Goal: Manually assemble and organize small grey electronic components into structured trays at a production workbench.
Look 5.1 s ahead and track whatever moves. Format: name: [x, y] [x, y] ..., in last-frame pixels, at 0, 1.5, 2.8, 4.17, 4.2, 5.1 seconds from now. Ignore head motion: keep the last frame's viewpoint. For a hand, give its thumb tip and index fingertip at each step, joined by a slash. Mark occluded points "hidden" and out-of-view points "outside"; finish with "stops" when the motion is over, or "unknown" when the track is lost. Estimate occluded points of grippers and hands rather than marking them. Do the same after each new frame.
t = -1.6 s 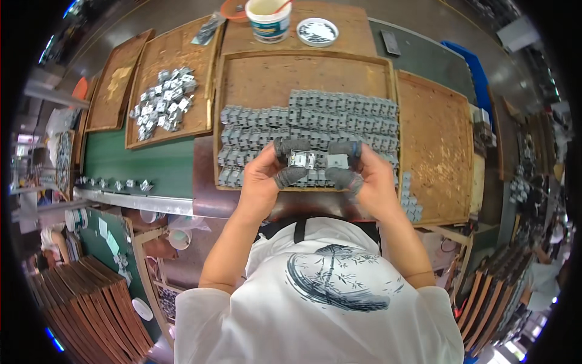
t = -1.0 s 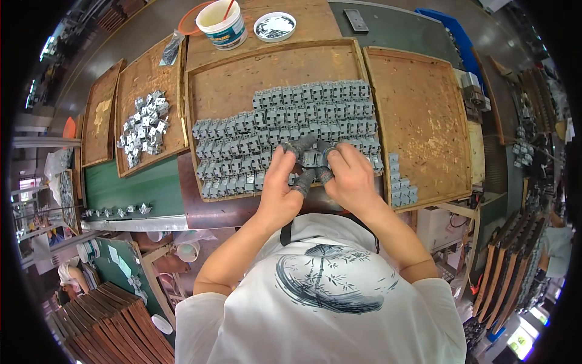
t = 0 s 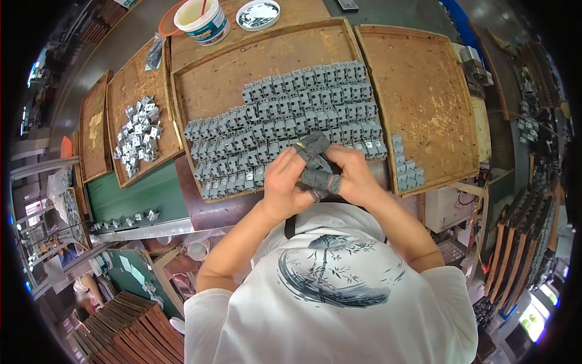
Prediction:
metal switch mechanism: [153, 216] hidden [316, 152] [310, 178] [310, 179] [323, 165]
grey plastic cover: hidden [417, 125] [328, 154] [319, 186] [319, 187] [342, 170]
left hand: [322, 181]/[321, 142] [160, 207]/[155, 213] [313, 169]/[315, 141] [325, 198]/[312, 161] [322, 199]/[311, 161] [315, 181]/[325, 159]
right hand: [312, 178]/[319, 163] [414, 122]/[416, 110] [333, 166]/[336, 153] [309, 198]/[316, 182] [308, 199]/[314, 183] [339, 183]/[353, 171]

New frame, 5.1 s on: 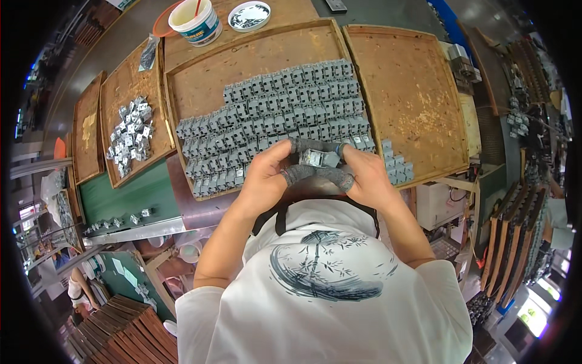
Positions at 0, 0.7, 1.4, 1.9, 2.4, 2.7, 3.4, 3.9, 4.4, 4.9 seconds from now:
metal switch mechanism: [313, 158] [306, 148] [310, 145] [305, 143] [301, 155] [304, 152] [218, 97] hidden hidden hidden
grey plastic cover: [331, 159] [331, 152] [323, 147] [314, 144] [309, 157] [312, 155] hidden hidden hidden hidden
metal switch mechanism: [146, 213] [146, 213] [146, 213] [146, 213] [146, 213] [146, 213] [146, 213] [146, 213] [187, 173] [285, 156]
grey plastic cover: hidden hidden hidden hidden hidden hidden hidden [423, 131] [342, 112] [308, 152]
left hand: [304, 170]/[314, 148] [304, 160]/[306, 135] [303, 155]/[313, 138] [304, 156]/[307, 130] [301, 172]/[304, 135] [306, 165]/[306, 132] [218, 104]/[227, 89] [160, 179]/[151, 177] [187, 176]/[183, 167] [288, 168]/[287, 141]
right hand: [328, 172]/[341, 161] [335, 165]/[338, 149] [337, 162]/[335, 152] [330, 158]/[324, 147] [302, 170]/[311, 156] [306, 167]/[316, 147] [394, 147]/[394, 140] [416, 128]/[418, 120] [342, 121]/[339, 103] [314, 161]/[314, 142]

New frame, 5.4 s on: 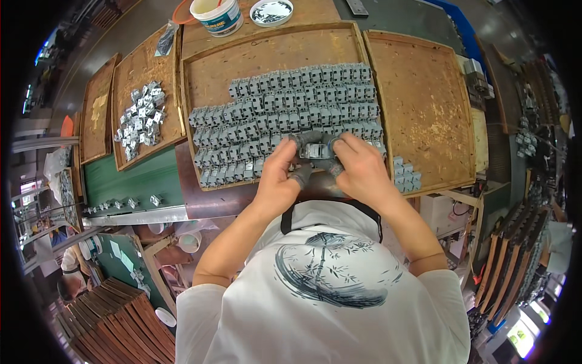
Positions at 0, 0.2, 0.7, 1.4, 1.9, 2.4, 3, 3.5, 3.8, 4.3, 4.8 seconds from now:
metal switch mechanism: [313, 151] [308, 149] [312, 156] [225, 93] hidden hidden hidden hidden hidden hidden hidden
metal switch mechanism: [156, 200] [156, 200] [156, 200] [156, 200] [156, 200] [185, 172] [284, 159] [287, 150] [293, 163] [299, 166] [211, 86]
grey plastic cover: hidden hidden hidden hidden [424, 140] [313, 136] [297, 157] [298, 150] [302, 165] [307, 168] [214, 93]
left hand: [311, 171]/[315, 139] [309, 165]/[309, 125] [320, 171]/[314, 136] [222, 97]/[231, 85] [161, 174]/[152, 172] [190, 174]/[185, 162] [286, 171]/[285, 146] [292, 173]/[285, 133] [301, 178]/[292, 136] [308, 186]/[306, 141] [209, 95]/[213, 80]
right hand: [335, 162]/[335, 150] [322, 162]/[328, 150] [320, 170]/[326, 153] [406, 167]/[411, 157] [423, 139]/[423, 127] [311, 142]/[306, 123] [307, 163]/[307, 151] [306, 158]/[308, 147] [296, 180]/[308, 154] [297, 189]/[307, 169] [426, 160]/[432, 156]

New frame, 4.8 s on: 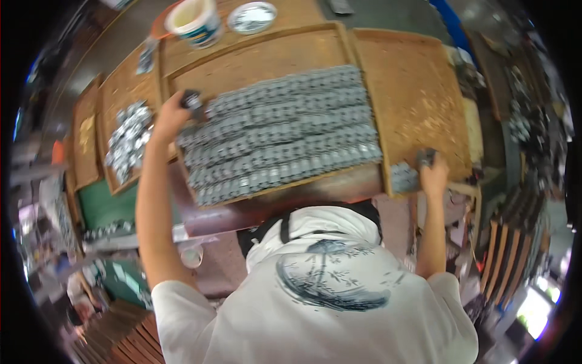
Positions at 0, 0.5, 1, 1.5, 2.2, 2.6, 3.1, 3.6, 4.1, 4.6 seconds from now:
metal switch mechanism: [140, 222] [140, 222] [140, 222] [204, 177] [291, 167] [296, 175] [243, 151] [197, 104] [189, 111] hidden
grey plastic cover: hidden hidden [425, 143] [326, 145] [303, 168] [305, 177] [247, 157] [197, 111] hidden hidden
left hand: [193, 112]/[195, 95] [196, 120]/[205, 104] [149, 212]/[138, 213] [203, 187]/[191, 171] [294, 185]/[287, 152] [311, 197]/[288, 151] [251, 171]/[238, 140] [184, 115]/[191, 97] [182, 122]/[193, 97] [246, 175]/[246, 154]
right hand: [420, 155]/[425, 150] [410, 166]/[415, 157] [423, 141]/[424, 132] [324, 152]/[320, 131] [312, 174]/[312, 163] [294, 195]/[304, 170] [297, 185]/[300, 174] [389, 150]/[385, 148] [416, 178]/[421, 168] [411, 157]/[418, 153]

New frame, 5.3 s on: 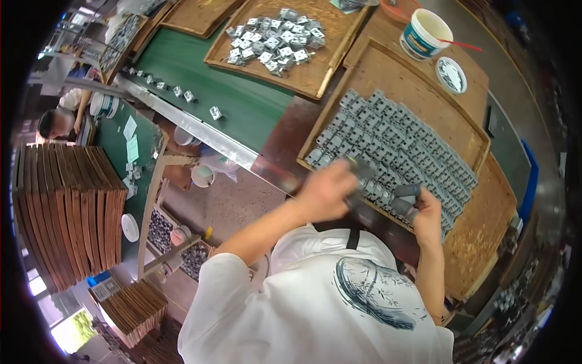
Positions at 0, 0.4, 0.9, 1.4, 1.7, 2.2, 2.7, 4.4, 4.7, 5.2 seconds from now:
metal switch mechanism: [216, 113] [229, 114] [247, 115] [352, 156] [375, 169] [379, 178] [386, 181] [410, 171] [414, 169] [413, 167]
grey plastic cover: [405, 200] [417, 197] [419, 187] [424, 192] [425, 197] [424, 195] [419, 191] [405, 174] [409, 174] [406, 169]
left hand: [347, 187]/[353, 178] [228, 116]/[214, 108] [256, 117]/[253, 108] [369, 166]/[366, 142] [386, 182]/[384, 157] [386, 187]/[386, 167] [387, 187]/[383, 172] [390, 178]/[405, 158] [396, 175]/[407, 153] [393, 179]/[405, 150]
right hand: [398, 204]/[397, 193] [409, 194]/[412, 185] [418, 183]/[420, 173] [423, 188]/[425, 176] [424, 195]/[427, 182] [424, 193]/[426, 182] [419, 190]/[420, 179] [399, 183]/[410, 176] [404, 183]/[415, 176] [404, 177]/[415, 172]

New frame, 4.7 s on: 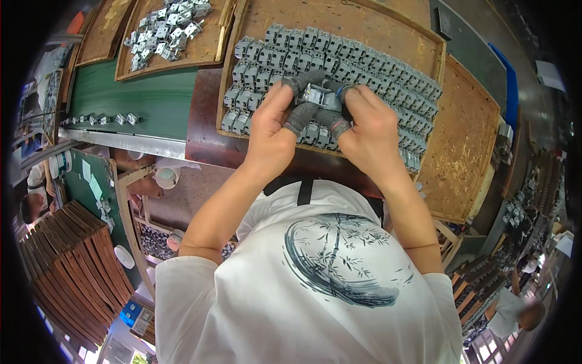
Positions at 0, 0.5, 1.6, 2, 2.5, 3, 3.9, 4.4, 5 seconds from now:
metal switch mechanism: [316, 95] [312, 93] [270, 52] [260, 23] [249, 18] [243, 27] hidden hidden hidden
grey plastic cover: [332, 101] [326, 97] [276, 60] [262, 31] [252, 24] hidden hidden hidden hidden
metal switch mechanism: [133, 118] [133, 118] [133, 118] [133, 118] [133, 118] [133, 118] [133, 118] [176, 96] [296, 88]
grey plastic cover: hidden hidden hidden hidden hidden hidden [441, 192] [433, 148] [364, 102]
left hand: [314, 108]/[319, 78] [312, 114]/[313, 76] [283, 68]/[283, 28] [266, 45]/[260, 5] [249, 34]/[253, 4] [234, 29]/[258, 21] [152, 111]/[145, 107] [171, 105]/[165, 97] [298, 113]/[299, 72]
right hand: [330, 114]/[341, 102] [329, 107]/[339, 97] [346, 125]/[343, 117] [383, 143]/[379, 140] [407, 156]/[403, 150] [436, 202]/[439, 194] [439, 195]/[446, 187] [433, 147]/[436, 134] [362, 115]/[364, 88]

